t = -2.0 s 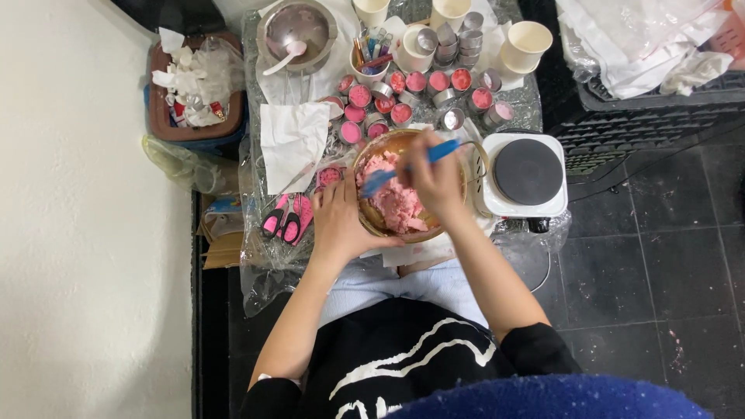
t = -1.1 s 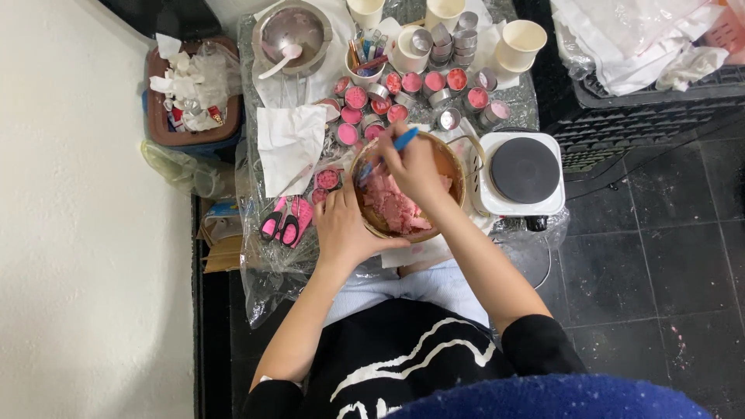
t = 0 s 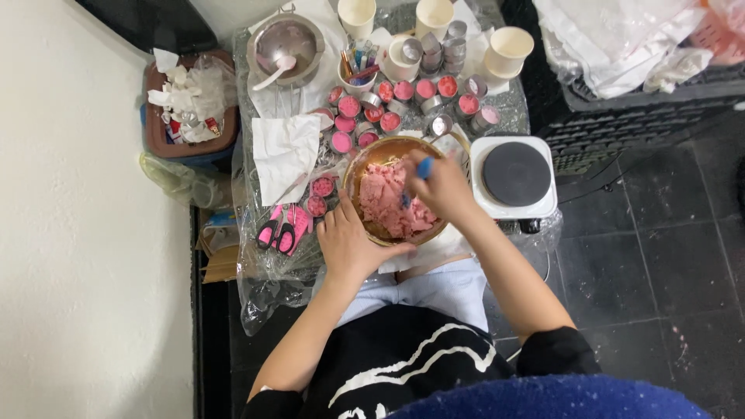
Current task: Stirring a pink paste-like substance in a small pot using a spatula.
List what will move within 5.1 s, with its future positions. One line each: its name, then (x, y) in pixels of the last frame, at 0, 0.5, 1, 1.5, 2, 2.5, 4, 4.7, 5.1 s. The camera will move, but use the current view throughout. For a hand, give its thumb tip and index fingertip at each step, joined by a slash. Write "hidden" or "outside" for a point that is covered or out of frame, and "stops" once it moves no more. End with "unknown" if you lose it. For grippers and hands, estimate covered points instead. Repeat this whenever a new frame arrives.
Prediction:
blue silicone spatula: (416, 183) (429, 175) (422, 166) (398, 174) (390, 174) (420, 165) (413, 182) (450, 138) (416, 150)
right hand: (413, 171)/(415, 172) (429, 162)/(428, 171) (423, 160)/(419, 166) (390, 163)/(394, 166) (383, 157)/(388, 162) (414, 152)/(417, 163) (404, 179)/(406, 181) (447, 112)/(443, 137) (409, 135)/(413, 144)

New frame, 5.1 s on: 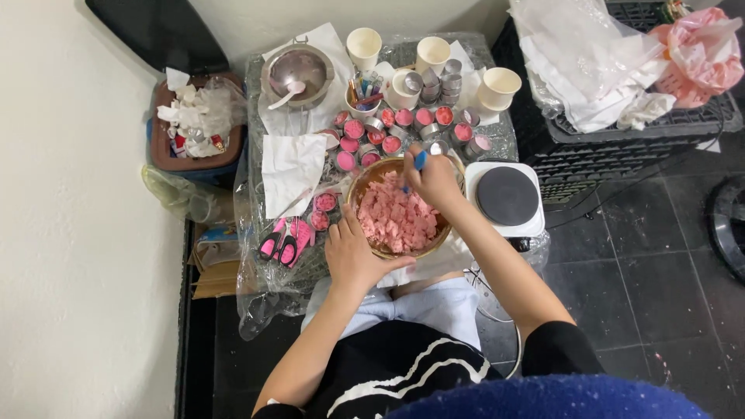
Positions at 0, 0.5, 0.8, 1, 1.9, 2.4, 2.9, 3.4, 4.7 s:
blue silicone spatula: (414, 170) (412, 159) (406, 185) (418, 178) (412, 201) (441, 203) (444, 201) (436, 202) (406, 201)
right hand: (408, 156)/(412, 165) (410, 152)/(407, 161) (405, 169)/(405, 182) (415, 162)/(412, 177) (406, 194)/(406, 204) (437, 188)/(435, 209) (443, 190)/(441, 204) (435, 195)/(437, 203) (396, 200)/(398, 204)

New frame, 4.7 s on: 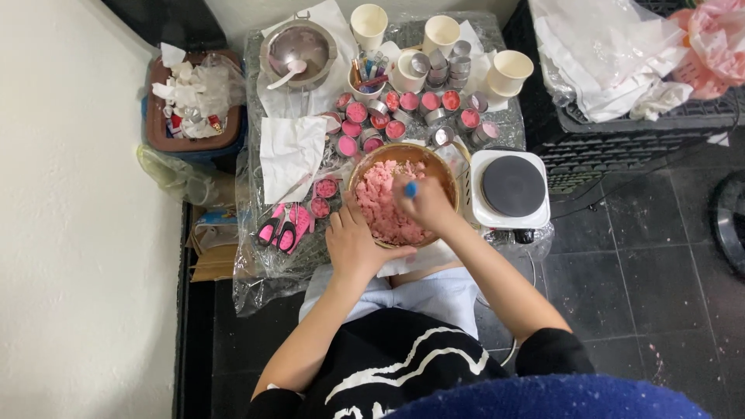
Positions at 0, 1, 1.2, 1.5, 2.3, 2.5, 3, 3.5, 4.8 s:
blue silicone spatula: (410, 192) (446, 170) (463, 165) (452, 180) (405, 180) (405, 168) (393, 159) (386, 200) (378, 178)
right hand: (400, 191)/(402, 195) (440, 158)/(435, 169) (464, 145)/(455, 167) (446, 166)/(446, 184) (400, 176)/(399, 180) (400, 162)/(399, 168) (383, 144)/(386, 157) (377, 204)/(378, 205) (368, 167)/(369, 169)

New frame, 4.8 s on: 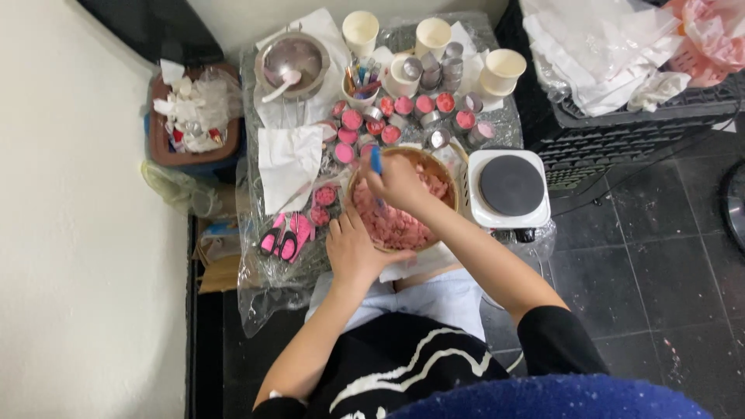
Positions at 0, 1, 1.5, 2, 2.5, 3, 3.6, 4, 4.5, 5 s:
blue silicone spatula: (378, 180) (424, 160) (450, 173) (461, 186) (473, 192) (450, 210) (463, 212) (463, 213) (449, 208) (455, 215)
thin metal scraper tool: (297, 194) (297, 194) (297, 194) (297, 194) (297, 194) (295, 191) (286, 190) (282, 200) (384, 210) (383, 200)
left hand: (413, 259)/(343, 200) (414, 262)/(341, 200) (413, 264)/(340, 199) (412, 261)/(339, 198) (397, 265)/(339, 192) (308, 220)/(300, 212) (282, 198)/(276, 198) (282, 201)/(281, 196) (383, 220)/(383, 213) (374, 220)/(372, 207)
right hand: (368, 169)/(369, 171) (419, 143)/(417, 160) (449, 156)/(443, 177) (458, 167)/(451, 188) (502, 184)/(493, 188) (476, 206)/(463, 217) (507, 211)/(490, 220) (504, 212)/(488, 221) (483, 210)/(466, 218) (489, 215)/(471, 229)

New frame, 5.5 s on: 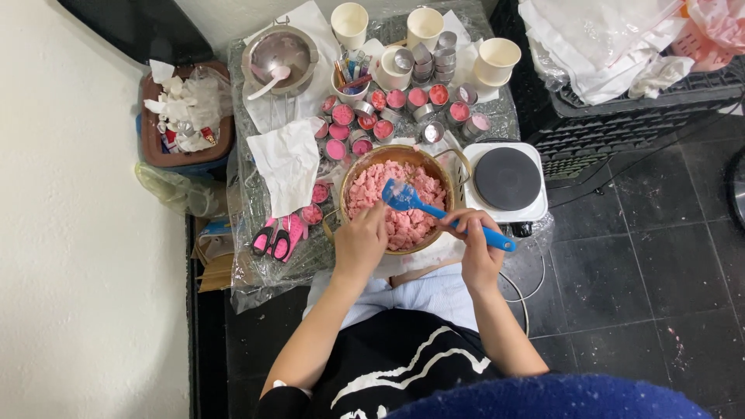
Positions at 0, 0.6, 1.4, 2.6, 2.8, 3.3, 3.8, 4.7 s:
blue silicone spatula: (447, 218) (447, 216) (447, 224) (457, 214) (456, 220) (470, 177) (472, 196) (439, 161)
thin metal scraper tool: (387, 198) (395, 213) (388, 202) (386, 202) (386, 203) (376, 201) (335, 204) (280, 197)
left hand: (384, 214)/(381, 202) (396, 223)/(396, 214) (390, 224)/(391, 214) (383, 217)/(381, 211) (380, 221)/(381, 214) (368, 215)/(366, 214) (337, 210)/(336, 207) (392, 240)/(329, 185)
right hand: (475, 220)/(461, 228) (477, 220)/(463, 229) (458, 233)/(452, 229) (486, 223)/(473, 225) (483, 226)/(470, 226) (479, 192)/(484, 180) (493, 200)/(493, 194) (448, 159)/(448, 156)

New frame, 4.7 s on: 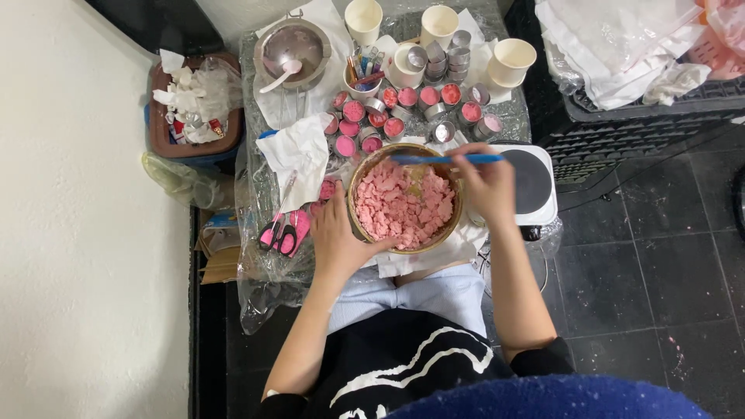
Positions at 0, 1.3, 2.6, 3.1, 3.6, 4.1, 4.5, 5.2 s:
blue silicone spatula: (447, 159) (422, 199) (440, 228) (445, 224) (445, 212) stops
thin metal scraper tool: (287, 191) (289, 192) (386, 198) (380, 202) (282, 211) (289, 194) stops
left hand: (397, 237)/(336, 180) (287, 200)/(278, 194) (380, 206)/(376, 202) (368, 216)/(365, 213) (281, 214)/(274, 219) (298, 189)/(295, 186) stops
right hand: (457, 158)/(457, 155) (430, 193)/(424, 201) (455, 241)/(456, 240) (457, 225)/(456, 226) (459, 206)/(454, 210) stops

